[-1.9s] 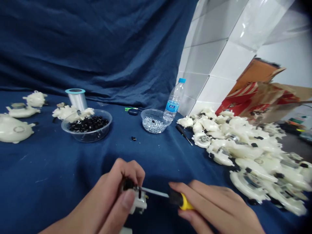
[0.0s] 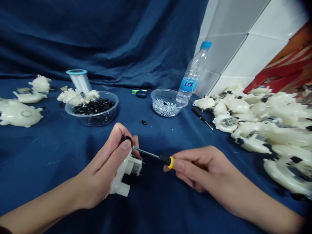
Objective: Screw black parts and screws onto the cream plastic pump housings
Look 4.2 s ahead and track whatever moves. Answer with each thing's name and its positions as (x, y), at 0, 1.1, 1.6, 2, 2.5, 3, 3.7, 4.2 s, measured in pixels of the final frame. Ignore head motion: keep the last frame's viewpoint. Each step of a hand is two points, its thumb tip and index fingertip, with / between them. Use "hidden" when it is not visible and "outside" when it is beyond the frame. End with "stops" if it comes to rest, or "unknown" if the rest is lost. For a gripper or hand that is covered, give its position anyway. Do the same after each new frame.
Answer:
yellow-handled screwdriver: (171, 162) (169, 160) (174, 160) (178, 160) (177, 158) (176, 158) (178, 157) (175, 156)
right hand: (170, 161)/(165, 155) (166, 160)/(169, 166) (174, 165)/(169, 158) (181, 164)/(172, 153) (174, 160)/(169, 148) (170, 154)/(169, 156) (176, 166)/(171, 152) (172, 158)/(170, 152)

